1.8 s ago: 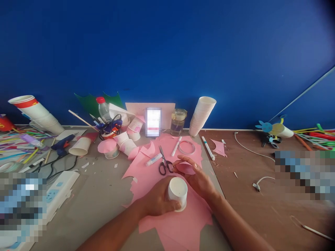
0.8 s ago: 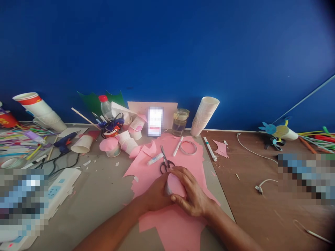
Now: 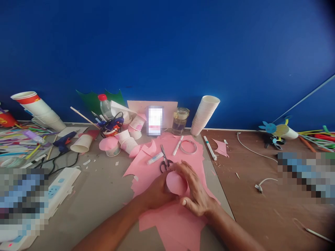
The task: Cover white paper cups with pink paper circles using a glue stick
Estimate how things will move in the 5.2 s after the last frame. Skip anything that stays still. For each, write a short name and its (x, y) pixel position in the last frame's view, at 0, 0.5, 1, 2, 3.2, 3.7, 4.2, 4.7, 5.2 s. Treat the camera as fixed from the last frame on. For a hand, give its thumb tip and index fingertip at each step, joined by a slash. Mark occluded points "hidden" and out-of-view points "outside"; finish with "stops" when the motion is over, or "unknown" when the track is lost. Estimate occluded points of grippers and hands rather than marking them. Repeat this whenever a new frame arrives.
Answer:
white paper cup: (177, 190) (176, 190) (175, 190) (175, 190) (174, 190) (174, 191) (171, 183) (168, 176) (169, 176)
pink paper circle: (176, 183) (176, 184) (176, 185) (175, 184) (175, 185) (175, 186) (169, 172) (164, 161) (163, 161)
left hand: (185, 199)/(188, 174) (185, 194)/(192, 178) (180, 197)/(180, 167) (181, 195)/(182, 168) (180, 195)/(190, 183) (179, 194)/(188, 181) unknown
right hand: (182, 203)/(176, 166) (175, 186)/(170, 173) (174, 185)/(170, 174) (171, 189)/(168, 176) (172, 187)/(168, 182) (171, 187)/(168, 182) (188, 180)/(179, 161) (181, 177)/(176, 162) (173, 180)/(168, 173)

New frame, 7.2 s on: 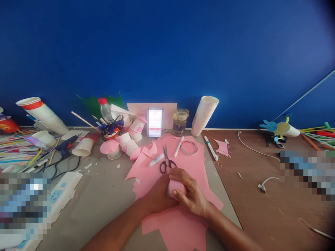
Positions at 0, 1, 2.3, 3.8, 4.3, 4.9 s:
white paper cup: (175, 191) (175, 192) (174, 193) (175, 199) (174, 190) (174, 188)
pink paper circle: (177, 188) (176, 189) (176, 189) (177, 180) (178, 173) (178, 172)
left hand: (181, 197)/(188, 179) (181, 197)/(189, 182) (181, 196)/(189, 188) (172, 184)/(184, 198) (171, 173)/(185, 190) (171, 171)/(185, 184)
right hand: (175, 191)/(169, 179) (171, 195)/(166, 181) (171, 190)/(166, 184) (195, 164)/(180, 159) (186, 166)/(173, 170) (188, 167)/(171, 168)

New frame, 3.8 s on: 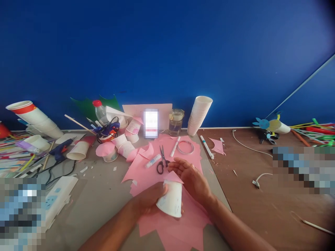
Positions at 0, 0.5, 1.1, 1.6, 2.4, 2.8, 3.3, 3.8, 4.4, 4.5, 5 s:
white paper cup: (171, 199) (171, 190) (171, 188) (171, 187) (170, 187) (169, 185) (169, 184) (182, 214) (185, 221) (182, 211) (177, 197)
pink paper circle: (173, 180) (174, 172) (174, 172) (173, 171) (172, 170) (172, 168) (173, 164) (164, 177) (165, 177) (171, 168) (180, 161)
left hand: (168, 184)/(181, 198) (168, 173)/(182, 189) (167, 171)/(181, 184) (167, 171)/(181, 185) (167, 171)/(181, 185) (165, 172)/(178, 180) (165, 171)/(178, 179) (181, 235)/(187, 206) outside/(194, 209) (181, 237)/(191, 201) (169, 186)/(171, 171)
right hand: (190, 163)/(176, 159) (182, 166)/(169, 170) (184, 167)/(167, 169) (180, 167)/(166, 169) (178, 167)/(166, 167) (187, 166)/(173, 161) (185, 167)/(175, 158) (182, 165)/(179, 161) (173, 177)/(168, 165) (178, 170)/(175, 160) (183, 163)/(183, 155)

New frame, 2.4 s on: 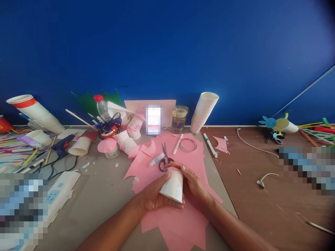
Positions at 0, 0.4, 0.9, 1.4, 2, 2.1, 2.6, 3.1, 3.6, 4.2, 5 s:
white paper cup: (173, 185) (172, 183) (171, 182) (185, 213) (188, 220) (185, 210) (179, 195) stops
pink paper circle: (175, 168) (175, 166) (176, 162) (166, 175) (167, 174) (174, 166) (183, 159) (178, 163) stops
white and blue glue stick: (157, 159) (157, 159) (157, 159) (157, 159) (157, 159) (157, 159) (157, 159) (158, 159) (167, 162) (177, 169) (193, 156)
left hand: (170, 169)/(184, 183) (168, 169)/(181, 178) (167, 168)/(181, 177) (185, 234)/(190, 204) outside/(198, 208) (185, 236)/(195, 199) (172, 184)/(174, 168) (155, 164)/(157, 158) (159, 168)/(161, 161) (166, 173)/(166, 171) (159, 162)/(158, 169)
right hand: (182, 165)/(169, 165) (191, 164)/(177, 159) (189, 165)/(179, 156) (185, 163)/(182, 159) (176, 174)/(171, 162) (180, 168)/(178, 157) (187, 161)/(186, 153) (184, 164)/(183, 155) (186, 163)/(182, 157) (184, 165)/(180, 166) (200, 152)/(201, 160)

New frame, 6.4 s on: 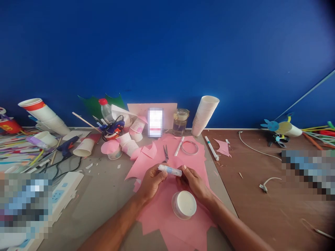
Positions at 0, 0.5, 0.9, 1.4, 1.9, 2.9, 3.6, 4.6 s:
white paper cup: (185, 205) (179, 216) stops
pink paper circle: (172, 173) (171, 165) (173, 162) (173, 160) (174, 160) (164, 170) stops
white and blue glue stick: (171, 170) (169, 170) (168, 170) (185, 156) (181, 161) (175, 172) (168, 170) (167, 175)
left hand: (167, 172)/(169, 166) (166, 171)/(169, 167) (165, 170)/(168, 167) (169, 171)/(170, 165) (166, 169)/(167, 168) (155, 159)/(166, 161) (171, 179)/(170, 170) (169, 176)/(170, 170)
right hand: (181, 166)/(178, 179) (178, 173)/(177, 174) (189, 161)/(181, 163) (185, 163)/(181, 167) (181, 164)/(180, 169) (178, 176)/(173, 166) (176, 177)/(167, 169) (175, 181)/(165, 174)

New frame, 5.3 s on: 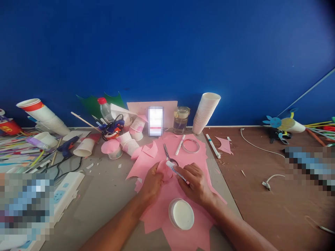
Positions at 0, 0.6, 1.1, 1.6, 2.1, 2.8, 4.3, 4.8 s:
pink paper circle: (165, 172) (165, 171) (165, 171) (165, 171) (162, 167) hidden (174, 182) (169, 180)
white and blue glue stick: (176, 171) (176, 170) (175, 169) (174, 171) (190, 154) (185, 159) (178, 164) (176, 174)
left hand: (167, 177)/(169, 163) (166, 177)/(168, 163) (165, 176)/(168, 162) (165, 177)/(169, 164) (164, 170)/(163, 164) unknown
right hand: (180, 174)/(172, 167) (179, 173)/(172, 165) (178, 171)/(171, 164) (176, 172)/(170, 166) (194, 158)/(191, 151) (192, 160)/(182, 165) (185, 165)/(179, 169) (179, 177)/(173, 170)

